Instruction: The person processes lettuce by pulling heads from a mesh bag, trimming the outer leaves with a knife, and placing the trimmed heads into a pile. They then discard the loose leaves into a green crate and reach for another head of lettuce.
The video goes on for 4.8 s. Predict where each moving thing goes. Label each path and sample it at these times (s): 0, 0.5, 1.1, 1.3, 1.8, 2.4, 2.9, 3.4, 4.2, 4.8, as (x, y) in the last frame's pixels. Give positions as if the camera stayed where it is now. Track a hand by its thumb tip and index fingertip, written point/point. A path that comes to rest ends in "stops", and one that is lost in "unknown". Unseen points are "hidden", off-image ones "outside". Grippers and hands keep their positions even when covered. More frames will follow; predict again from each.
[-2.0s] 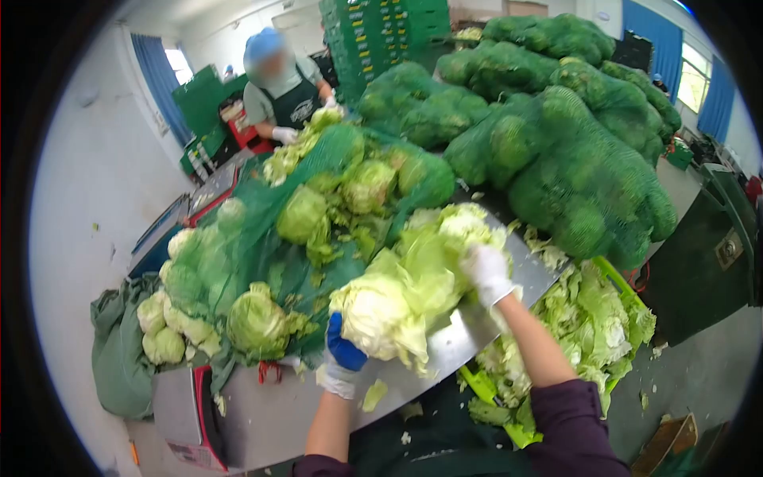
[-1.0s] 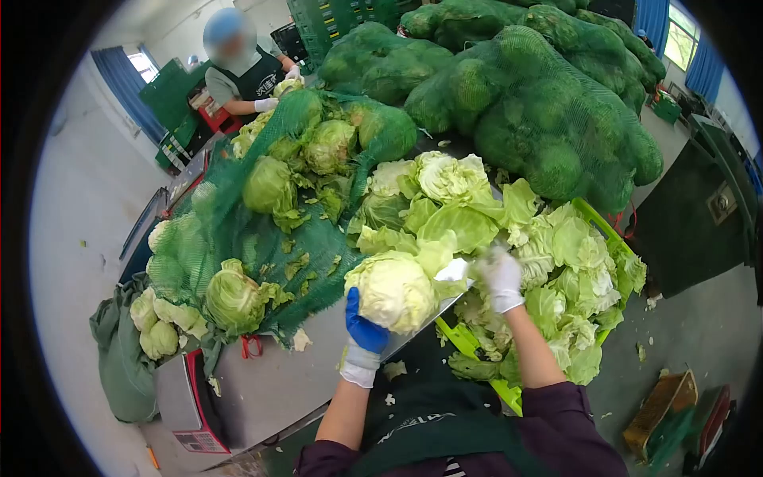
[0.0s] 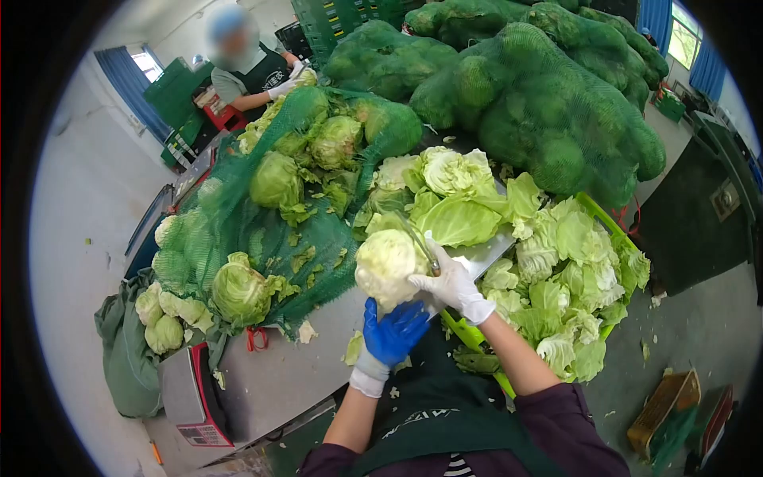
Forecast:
pale lettuce head: (391, 267) (386, 252) (362, 271) (369, 269) (369, 280) (389, 278) (384, 281) (360, 282) (144, 312) (147, 264)
knife with wooden handle: (429, 253) (413, 220) (480, 228) (484, 229) (494, 234) hidden hidden (473, 243) (418, 260) (418, 255)
left hand: (372, 301)/(406, 294) (394, 257)/(368, 224) (356, 275)/(332, 247) (368, 278)/(344, 248) (351, 284)/(328, 261) (376, 284)/(351, 259) (367, 280)/(344, 258) (326, 292)/(329, 274) (135, 338)/(140, 310) (142, 277)/(143, 267)
right hand: (412, 285)/(429, 243) (399, 244)/(424, 235) (452, 240)/(471, 209) (391, 288)/(398, 257) (480, 250)/(490, 213) (442, 269)/(442, 244) (470, 256)/(478, 251) (463, 257)/(469, 255) (421, 271)/(418, 258) (423, 272)/(422, 256)

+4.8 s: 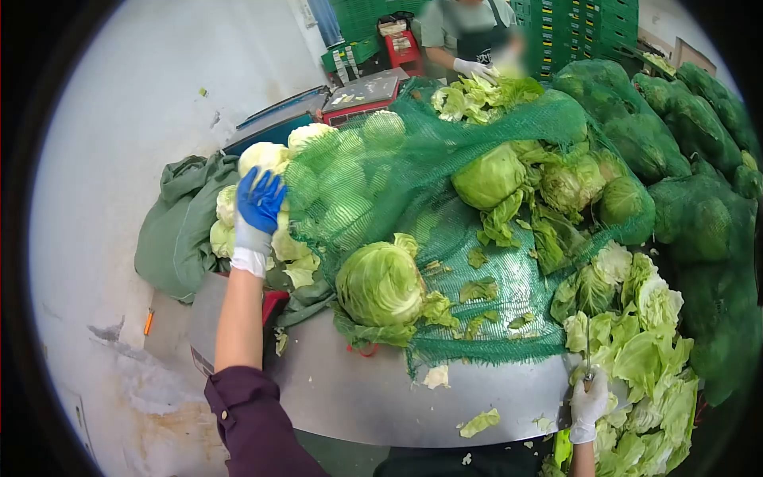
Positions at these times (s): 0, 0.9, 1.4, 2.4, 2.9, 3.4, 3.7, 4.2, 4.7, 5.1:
large leafy green lettuce head: (380, 286) (482, 385) (551, 387) (574, 377) (572, 381) (580, 379) (596, 356) (612, 365) (616, 377) (587, 366)
knife with wooden handle: (588, 364) (550, 387) (590, 425) hidden hidden (595, 370) (608, 370) (633, 369) (655, 344) (645, 359)
left hand: (248, 179)/(256, 167) (480, 418)/(468, 368) (562, 421)/(589, 371) (606, 375)/(614, 344) (603, 386)/(615, 357) (599, 389)/(610, 348) (617, 359)/(623, 309) (636, 371)/(646, 332) (633, 390)/(638, 361) (596, 383)/(597, 351)
right hand: (581, 382)/(591, 368) (531, 401)/(525, 392) (583, 433)/(602, 417) (582, 402)/(585, 397) (582, 402)/(581, 398) (579, 389)/(581, 384) (625, 374)/(630, 372) (625, 393)/(650, 374) (660, 344)/(655, 348) (626, 395)/(631, 383)

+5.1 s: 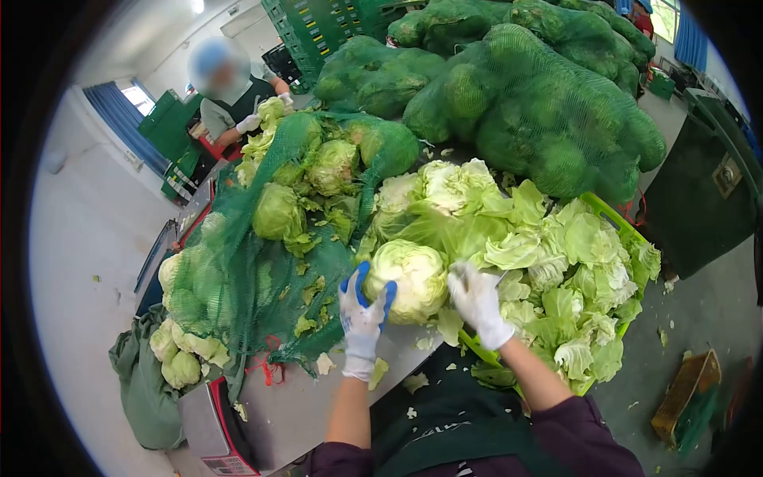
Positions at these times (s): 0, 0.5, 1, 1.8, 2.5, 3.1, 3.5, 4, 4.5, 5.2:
large leafy green lettuce head: (408, 280) (423, 276) (404, 296) (400, 302) (398, 292) (408, 282) (401, 289) (399, 279) (392, 292) (399, 290)
knife with wooden handle: (463, 236) (440, 268) (460, 232) (459, 247) (442, 255) (424, 264) (418, 261) (410, 256) (439, 226) (407, 225)
left hand: (393, 289)/(370, 268) (427, 274)/(404, 237) (393, 306)/(358, 277) (388, 307)/(361, 283) (385, 284)/(370, 260) (407, 275)/(386, 261) (383, 294)/(364, 272) (387, 266)/(372, 250) (374, 295)/(354, 270) (386, 289)/(371, 261)
right hand: (449, 276)/(455, 263) (448, 282)/(467, 253) (461, 233)/(466, 246) (457, 254)/(469, 252) (442, 244)/(451, 239) (433, 272)/(448, 262) (458, 248)/(470, 242) (414, 261)/(429, 260) (442, 231)/(450, 236) (389, 248)/(413, 244)

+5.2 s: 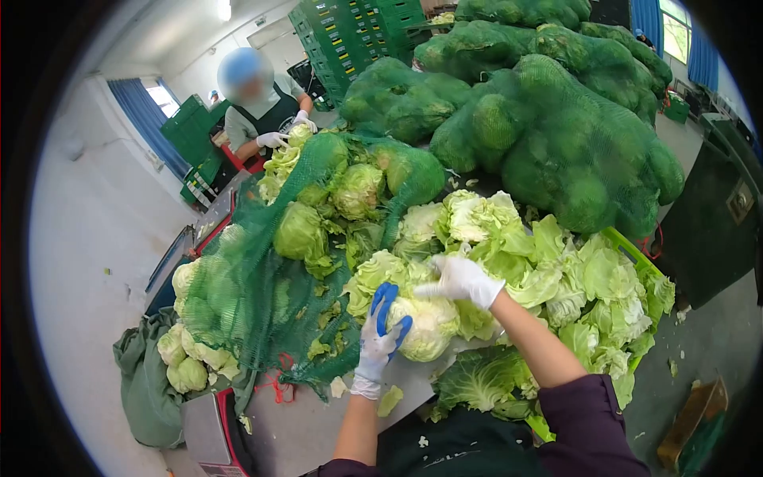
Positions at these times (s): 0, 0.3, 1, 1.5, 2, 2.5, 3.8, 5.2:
large leafy green lettuce head: (421, 322) (423, 322) (407, 334) (382, 332) (421, 321) (429, 316) (396, 332) (400, 333)
knife with wooden handle: (431, 256) (416, 255) (437, 301) (458, 278) (446, 268) hidden (431, 294) (411, 337)
left hand: (409, 321)/(395, 291) (412, 329)/(392, 300) (400, 333)/(377, 297) (359, 314)/(356, 299) (408, 326)/(386, 302) (418, 316)/(397, 295) (382, 327)/(363, 298) (373, 318)/(367, 303)
right hand: (414, 280)/(437, 277) (416, 274)/(435, 268) (424, 332)/(439, 296) (442, 303)/(451, 290) (433, 290)/(444, 277) (452, 286)/(465, 269) (429, 305)/(436, 299) (422, 346)/(444, 314)

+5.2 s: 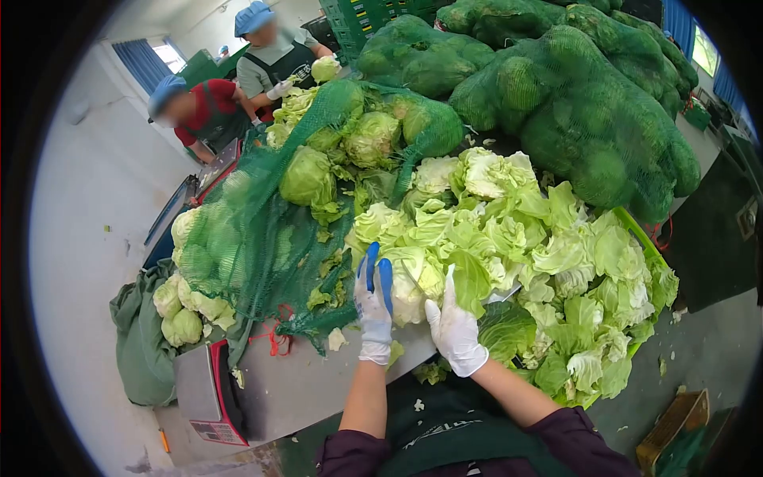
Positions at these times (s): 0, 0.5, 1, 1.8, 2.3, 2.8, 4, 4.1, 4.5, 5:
large leafy green lettuce head: (408, 284) (399, 294) (379, 307) (353, 311) (355, 312) (342, 312) (325, 345) (295, 345) (153, 297) (168, 258)
knife with wooden handle: (420, 289) (428, 270) (421, 269) (409, 266) (386, 266) (405, 287) (328, 311) (336, 307) (391, 262) (408, 52)
left hand: (381, 265)/(376, 249) (399, 286)/(376, 251) (368, 317)/(350, 280) (309, 321)/(332, 289) (400, 340)/(373, 306) (359, 332)/(336, 299) (317, 361)/(316, 334) (302, 356)/(284, 335) (143, 319)/(151, 296) (157, 270)/(154, 261)
right hand: (430, 300)/(456, 268) (418, 297)/(435, 291) (418, 280)/(442, 241) (401, 285)/(411, 275) (385, 309)/(392, 264) (379, 313)/(392, 262) (320, 319)/(335, 341) (327, 322)/(341, 337) (380, 280)/(384, 290) (379, 39)/(394, 71)

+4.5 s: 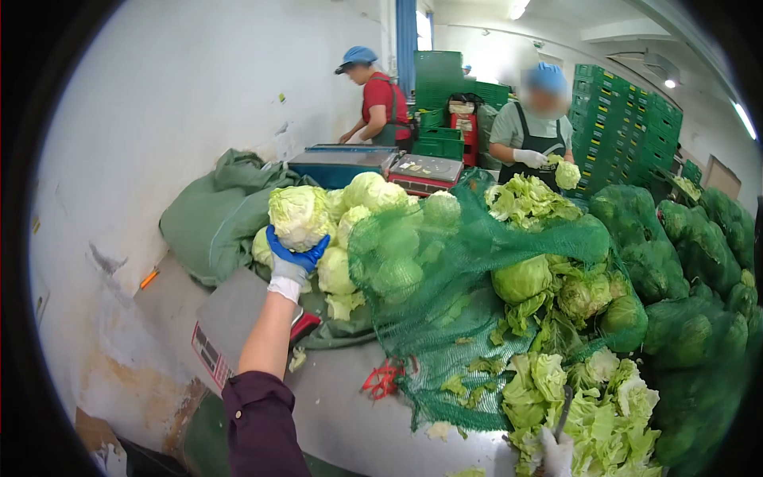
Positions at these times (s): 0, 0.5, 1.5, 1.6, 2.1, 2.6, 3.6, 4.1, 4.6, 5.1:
large leafy green lettuce head: (300, 217) (346, 203) hidden hidden hidden hidden hidden hidden hidden hidden
knife with wooden handle: (561, 423) (710, 320) (643, 427) (636, 445) hidden hidden outside (610, 470) outside outside
heap of loose lettuce leaves: (584, 417) (584, 417) (597, 431) (597, 451) outside outside outside outside stops
left hand: (270, 222)/(296, 212) (328, 200)/(330, 188) (567, 463)/(582, 433) outside/(596, 455) outside outside outside outside outside outside
right hand: (542, 429)/(535, 437) (711, 299)/(691, 315) (630, 437)/(629, 440) (621, 457)/(625, 456) outside unknown

